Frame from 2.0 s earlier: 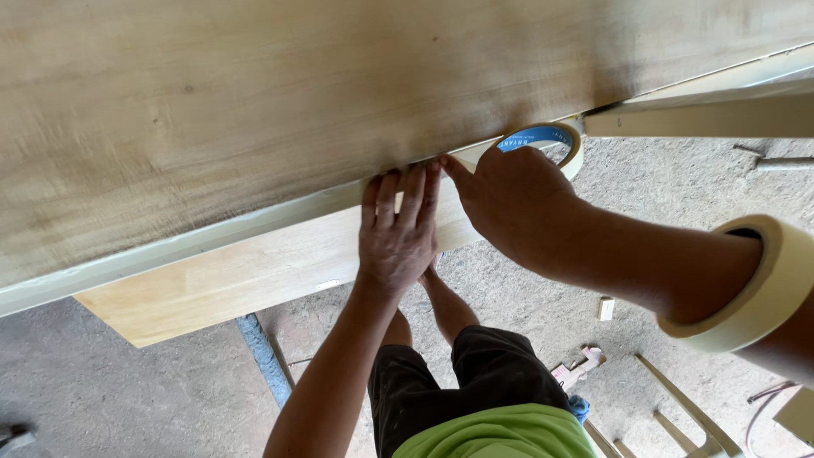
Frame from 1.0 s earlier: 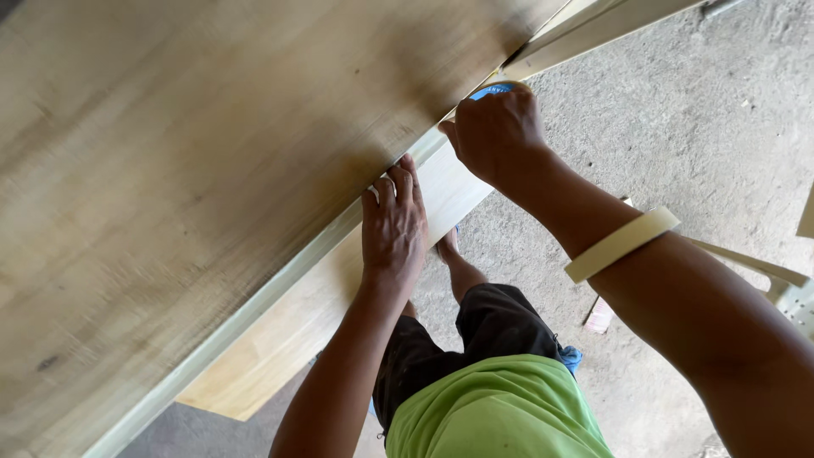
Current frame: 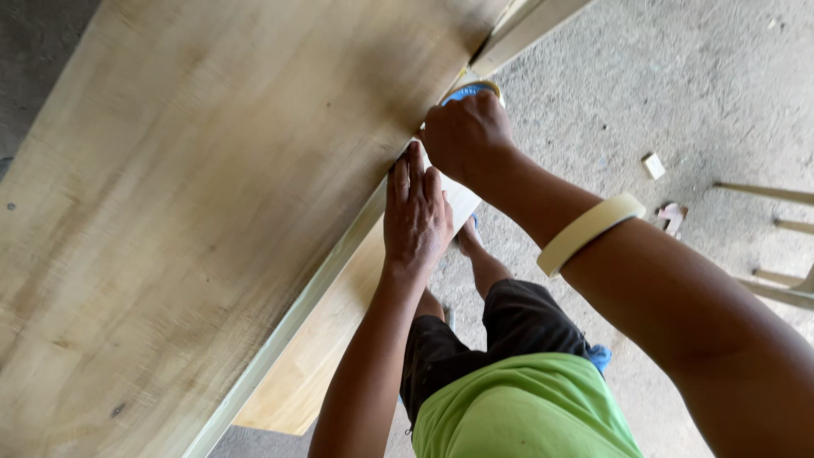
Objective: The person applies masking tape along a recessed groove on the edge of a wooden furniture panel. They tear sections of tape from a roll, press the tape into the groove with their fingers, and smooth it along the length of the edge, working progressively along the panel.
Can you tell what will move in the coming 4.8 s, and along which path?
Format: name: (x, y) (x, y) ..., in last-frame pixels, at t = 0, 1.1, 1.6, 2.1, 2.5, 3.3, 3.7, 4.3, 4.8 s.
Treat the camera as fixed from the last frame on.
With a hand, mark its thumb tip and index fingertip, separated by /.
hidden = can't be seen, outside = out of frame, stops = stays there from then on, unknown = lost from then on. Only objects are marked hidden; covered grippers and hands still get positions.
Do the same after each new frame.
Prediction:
masking tape roll with blue core: (472, 100) (534, 72) (513, 76) (508, 84) (520, 112) hidden hidden hidden hidden
left hand: (443, 194)/(429, 170) (429, 193)/(420, 179) (430, 193)/(418, 175) (471, 107)/(467, 105) (473, 84)/(466, 84) (465, 84)/(463, 86) (465, 86)/(459, 85) (363, 188)/(357, 169) (350, 195)/(345, 178)
right hand: (418, 138)/(450, 135) (481, 104)/(513, 116) (484, 111)/(494, 118) (479, 118)/(489, 128) (501, 149)/(494, 139) (476, 99)/(468, 90) (470, 83)/(465, 82) (454, 80)/(457, 93) (453, 81)/(456, 93)

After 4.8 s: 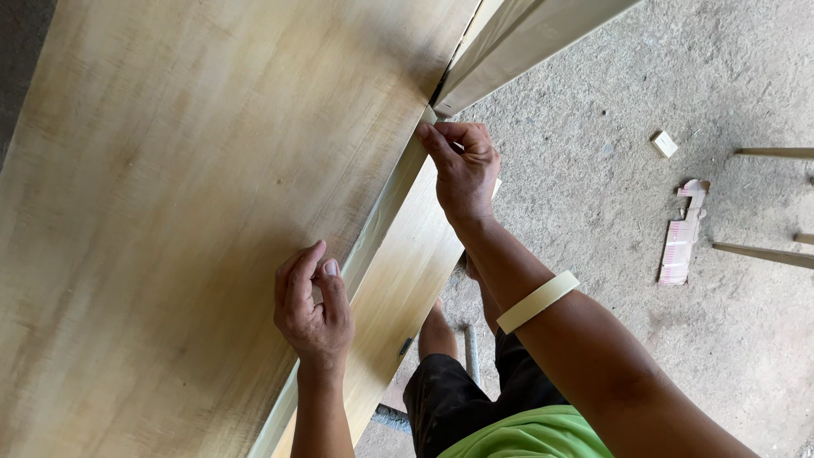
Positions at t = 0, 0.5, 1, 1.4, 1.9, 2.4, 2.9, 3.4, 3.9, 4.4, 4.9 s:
left hand: (326, 262)/(318, 245) (325, 264)/(318, 247) (434, 228)/(422, 206) (434, 163)/(421, 159) (394, 247)/(377, 247) (381, 210)/(345, 186) (399, 207)/(351, 176) (400, 180)/(357, 159) (376, 231)/(333, 208) (411, 173)/(368, 139) (359, 276)/(321, 268)
right hand: (419, 121)/(425, 130) (414, 112)/(452, 120) (429, 94)/(448, 110) (508, 255)/(514, 252) (584, 256)/(583, 254) (595, 272)/(596, 271) (597, 272)/(597, 273) (605, 274)/(604, 275) (610, 274)/(611, 276) (608, 279)/(609, 280) (614, 280)/(615, 279)

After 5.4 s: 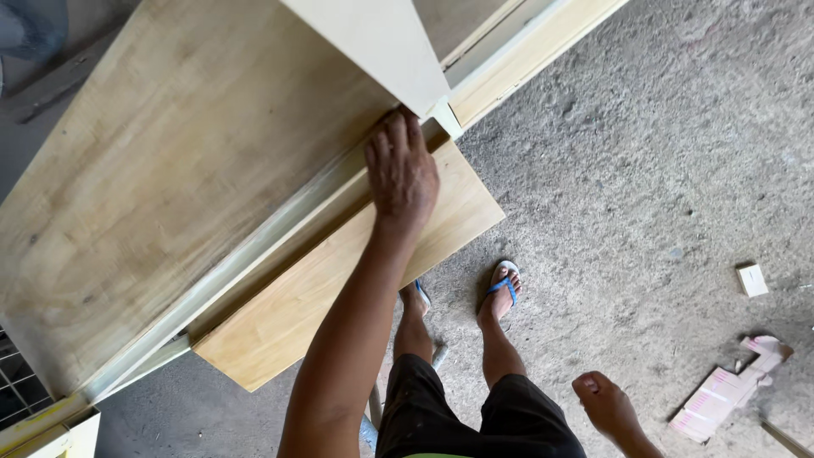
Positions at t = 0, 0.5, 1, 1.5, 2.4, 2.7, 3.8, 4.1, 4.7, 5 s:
masking tape roll with blue core: hidden outside (384, 157) (297, 331) (233, 354) (198, 354) (157, 382) (149, 376) (122, 388) (144, 367)
left hand: (422, 148)/(406, 107) (445, 348)/(429, 303) (415, 417)/(408, 412) (273, 356)/(267, 350) (256, 368)/(256, 367) (224, 370)/(228, 365) (171, 385)/(179, 379) (163, 380)/(180, 367) (154, 366)/(173, 358) (134, 374)/(142, 374)
right hand: (557, 365)/(562, 367) (549, 136)/(563, 129) (576, 40)/(600, 25) (334, 337)/(338, 330) (274, 357)/(275, 345) (232, 362)/(236, 351) (172, 380)/(192, 362) (160, 380)/(181, 361) (149, 384)/(125, 376) (164, 358)/(140, 363)

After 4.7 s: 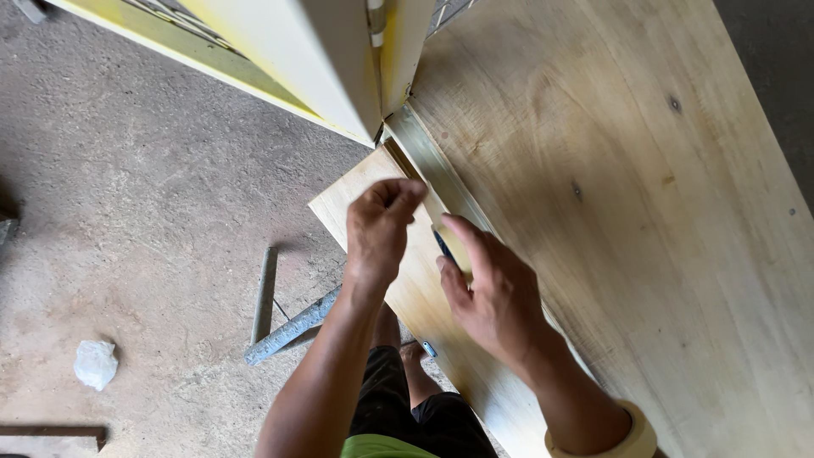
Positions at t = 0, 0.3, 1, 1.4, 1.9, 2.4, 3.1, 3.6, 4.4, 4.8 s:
masking tape roll with blue core: (453, 249) (449, 225) (450, 218) (437, 205) (436, 219) (496, 257) (478, 318) (465, 232) stops
left hand: (418, 185)/(416, 192) (399, 143)/(396, 149) (395, 162)/(370, 152) (385, 135)/(363, 141) (380, 146)/(366, 167) (457, 265)/(416, 269) (504, 340)/(451, 302) (481, 260)/(492, 249) (464, 227)/(482, 224) (466, 227)/(483, 227)
right hand: (440, 259)/(448, 214) (450, 238)/(432, 180) (450, 234)/(447, 184) (435, 220)/(433, 181) (423, 220)/(431, 186) (475, 264)/(481, 224) (513, 336)/(520, 326) (406, 130)/(412, 127) (393, 118)/(393, 109) (394, 120)/(392, 110)

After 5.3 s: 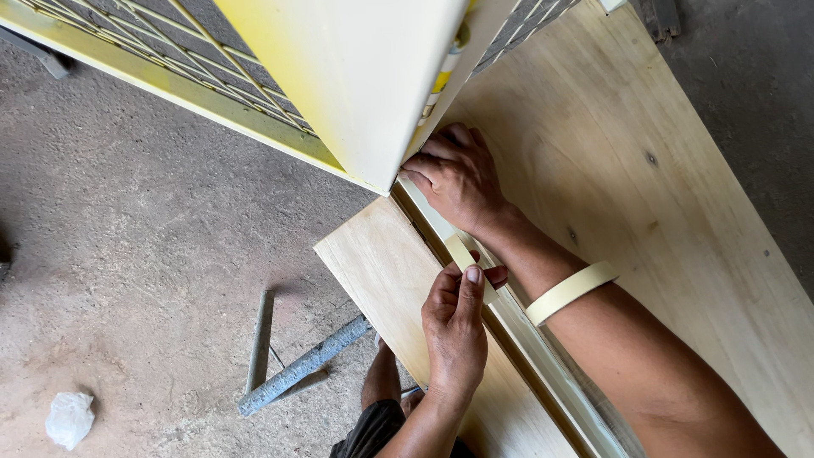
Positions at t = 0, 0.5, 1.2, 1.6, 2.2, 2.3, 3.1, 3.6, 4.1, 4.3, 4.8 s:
masking tape roll with blue core: (469, 267) (467, 262) (467, 261) (466, 263) (454, 268) (468, 272) (485, 284) stops
left hand: (471, 268)/(486, 266) (468, 261)/(484, 264) (466, 259)/(479, 269) (455, 259)/(465, 263) (373, 207)/(393, 167) (366, 209)/(393, 167) (363, 208)/(392, 166) (397, 229)/(427, 199) (409, 175)/(395, 188) (434, 203)/(405, 198) (421, 256)/(417, 245)
right hand: (398, 172)/(401, 162) (445, 171)/(419, 171) (442, 181)/(403, 165) (480, 300)/(484, 233) (451, 302)/(459, 247) (462, 291)/(467, 239) (490, 328)/(472, 269) (487, 321)/(472, 268) stops

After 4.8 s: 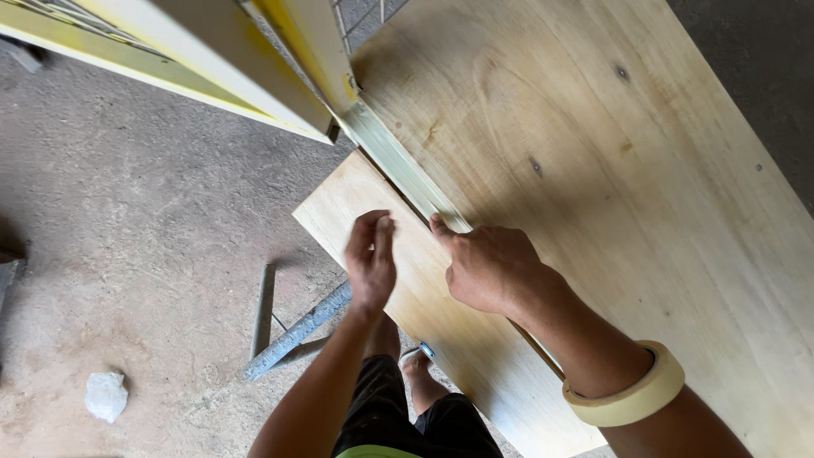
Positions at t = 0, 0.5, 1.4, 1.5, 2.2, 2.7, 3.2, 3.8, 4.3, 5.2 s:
masking tape roll with blue core: (454, 228) (501, 272) (495, 270) (495, 269) (523, 300) (514, 294) (512, 300) (511, 302) (510, 303) (556, 347)
left hand: (393, 210)/(390, 199) (395, 197)/(438, 182) (400, 204)/(443, 193) (410, 214)/(454, 204) (433, 231)/(474, 228) (446, 243)/(484, 237) (355, 151)/(383, 116) (348, 169)/(345, 105) (382, 208)/(413, 166) (455, 263)/(505, 255)
right hand: (462, 269)/(441, 218) (495, 268)/(472, 230) (508, 310)/(479, 257) (509, 309)/(480, 257) (524, 335)/(502, 280) (520, 338)/(499, 277) (516, 342)/(491, 281) (517, 345)/(491, 287) (516, 345)/(488, 286) (559, 385)/(536, 330)

